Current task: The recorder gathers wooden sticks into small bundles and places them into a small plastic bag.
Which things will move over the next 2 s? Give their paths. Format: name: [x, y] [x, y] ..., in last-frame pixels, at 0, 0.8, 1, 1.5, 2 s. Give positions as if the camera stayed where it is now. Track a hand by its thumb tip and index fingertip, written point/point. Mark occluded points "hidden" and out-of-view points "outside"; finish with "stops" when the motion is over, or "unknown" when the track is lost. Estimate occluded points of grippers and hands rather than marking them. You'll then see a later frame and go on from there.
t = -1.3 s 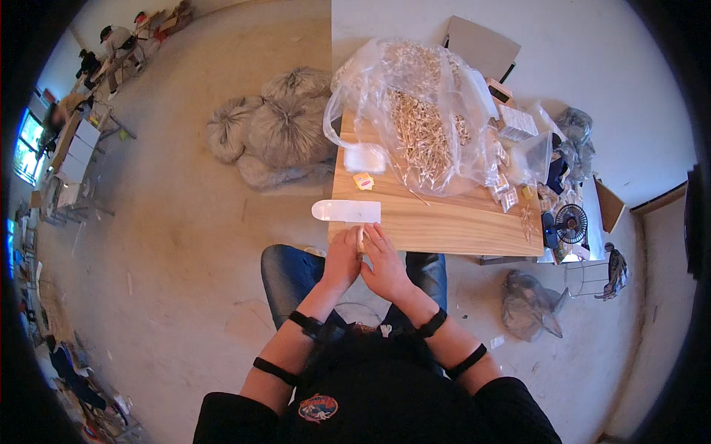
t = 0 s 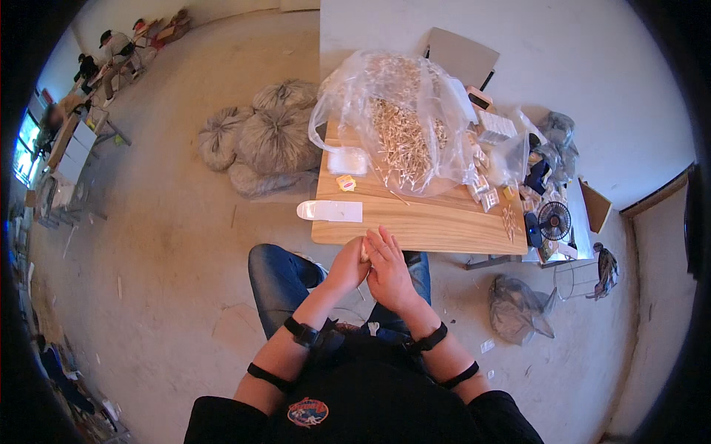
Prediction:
small plastic bag of wooden sticks: [364, 251] [365, 270] [365, 275] [364, 272] [368, 269]
left hand: [373, 257]/[372, 241] [374, 287]/[376, 276] [371, 295]/[374, 285] [377, 288]/[378, 280] [379, 266]/[374, 266]
right hand: [376, 268]/[365, 239] [373, 266]/[376, 265] [372, 273]/[373, 271] [370, 273]/[373, 270] [380, 260]/[386, 257]

